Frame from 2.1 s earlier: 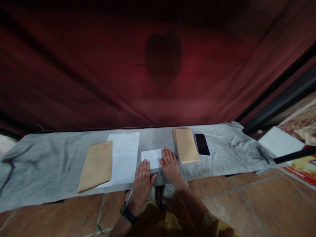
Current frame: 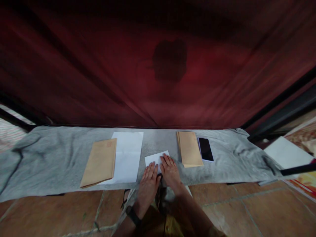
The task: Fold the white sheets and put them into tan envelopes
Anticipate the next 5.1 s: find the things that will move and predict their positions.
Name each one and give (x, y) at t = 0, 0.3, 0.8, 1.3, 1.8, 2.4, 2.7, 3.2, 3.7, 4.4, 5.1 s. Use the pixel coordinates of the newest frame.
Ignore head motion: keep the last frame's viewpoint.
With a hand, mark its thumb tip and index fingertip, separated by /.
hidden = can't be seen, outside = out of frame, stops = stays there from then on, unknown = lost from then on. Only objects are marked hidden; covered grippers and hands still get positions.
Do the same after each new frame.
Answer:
tan envelope: (101, 162) (101, 162) (100, 161) (106, 158) (112, 155) (140, 159) (143, 159) (145, 175) (146, 176) (147, 176) (156, 188)
left hand: (158, 176)/(158, 165) (156, 179)/(155, 167) (104, 170)/(85, 167) unknown
right hand: (162, 166)/(160, 158) (164, 163)/(166, 154) (164, 164)/(166, 154) (164, 164)/(166, 155) (163, 164)/(164, 154) (155, 168)/(153, 166) (159, 165)/(156, 164) (164, 173)/(158, 170) (166, 171)/(165, 172) (173, 171)/(167, 169) unknown

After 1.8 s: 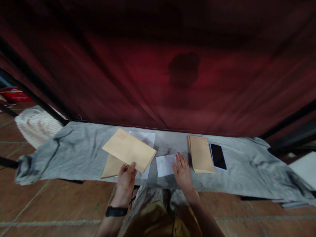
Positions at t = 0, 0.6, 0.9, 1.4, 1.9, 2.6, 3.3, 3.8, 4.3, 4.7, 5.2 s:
folded white paper sheet: (167, 165) (167, 165) (167, 165) (167, 165) (167, 165) (167, 165) (167, 165) (167, 165) (167, 165) (174, 160) (168, 163)
tan envelope: (129, 150) (153, 157) (156, 157) (158, 172) (158, 174) (159, 174) (166, 187) (167, 188) (164, 183) (152, 169) (153, 170)
left hand: (136, 164)/(129, 168) (153, 168)/(148, 170) (159, 172)/(155, 173) (165, 186)/(165, 163) (158, 182)/(160, 164) (159, 183)/(163, 163) (161, 196)/(177, 181) (159, 195)/(177, 182) (159, 190)/(173, 175) (152, 176)/(154, 160) (157, 178)/(143, 158)
right hand: (174, 165)/(175, 156) (167, 167)/(164, 165) (171, 165)/(168, 163) (175, 172)/(170, 169) (177, 172)/(175, 173) (184, 173)/(178, 170) unknown

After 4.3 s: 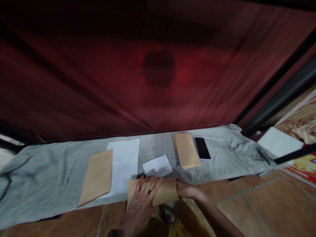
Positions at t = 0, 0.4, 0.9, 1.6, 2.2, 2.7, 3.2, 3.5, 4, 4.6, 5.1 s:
folded white paper sheet: (157, 167) (163, 163) (158, 166) (167, 165) (181, 159) (177, 166) (178, 167) (177, 167) (178, 167) (176, 170) (172, 170)
tan envelope: (153, 192) (138, 180) (138, 182) (140, 177) (140, 177) (140, 178) (139, 178) (139, 179) (142, 180) (143, 181) (144, 181)
left hand: (149, 200)/(162, 180) (139, 187)/(138, 170) (144, 189)/(125, 172) (144, 186)/(137, 168) (144, 185)/(138, 167) (144, 186)/(140, 168) (144, 185)/(142, 168) (143, 185)/(143, 168) (145, 188)/(147, 169) (145, 191)/(149, 170) (146, 191)/(150, 170)

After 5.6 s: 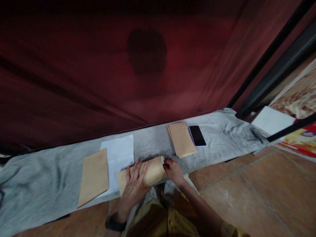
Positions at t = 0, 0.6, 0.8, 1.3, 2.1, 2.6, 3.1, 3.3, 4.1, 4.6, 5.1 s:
tan envelope: (142, 175) (142, 174) (142, 174) (143, 172) (147, 157) (147, 156) (149, 156) (149, 156) (148, 156) (150, 153) (153, 154)
left hand: (145, 183)/(146, 164) (146, 183)/(147, 163) (145, 183)/(147, 164) (146, 181)/(147, 162) (159, 175)/(159, 173) (157, 175)/(154, 170) (154, 174)/(147, 168) (153, 174)/(148, 168) (151, 173)/(148, 171) (151, 172)/(149, 169) (151, 169)/(147, 166)
right hand: (165, 166)/(161, 166) (164, 167)/(161, 167) (166, 167)/(163, 165) (164, 166)/(165, 168) (163, 162)/(162, 163) (161, 163)/(160, 163) (161, 166)/(163, 167) (161, 166)/(162, 167) (160, 167)/(161, 168) (162, 164)/(163, 166) (167, 163)/(163, 159)

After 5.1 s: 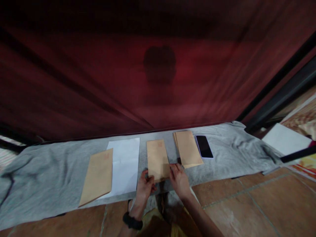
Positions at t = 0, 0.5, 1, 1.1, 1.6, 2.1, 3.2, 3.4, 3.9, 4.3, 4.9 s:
left hand: (155, 175)/(150, 171) (152, 176)/(151, 170) (159, 160)/(158, 151) (158, 160)/(158, 152) (157, 185)/(159, 174) (156, 182)/(159, 175) (155, 195)/(161, 180) (156, 194)/(162, 179) (158, 194)/(157, 179) (161, 191)/(160, 177) (157, 192)/(162, 179)
right hand: (171, 171)/(167, 166) (162, 175)/(159, 165) (160, 175)/(159, 166) (161, 175)/(159, 166) (166, 174)/(161, 167) (171, 177)/(166, 175) (160, 190)/(158, 177) (162, 190)/(159, 177) (169, 187)/(166, 175) (169, 187)/(166, 175) (158, 177)/(156, 167)

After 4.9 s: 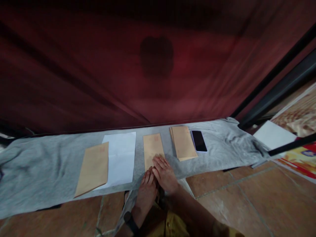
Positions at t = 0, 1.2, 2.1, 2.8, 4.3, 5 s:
left hand: (153, 184)/(158, 172) (162, 183)/(161, 170) (154, 180)/(159, 169) (154, 172)/(158, 165) (149, 169)/(146, 166) (159, 172)/(156, 161)
right hand: (154, 170)/(152, 161) (149, 153)/(146, 147) (169, 168)/(166, 162) (163, 164)/(162, 164) (166, 165)/(164, 156) (159, 169)/(158, 159)

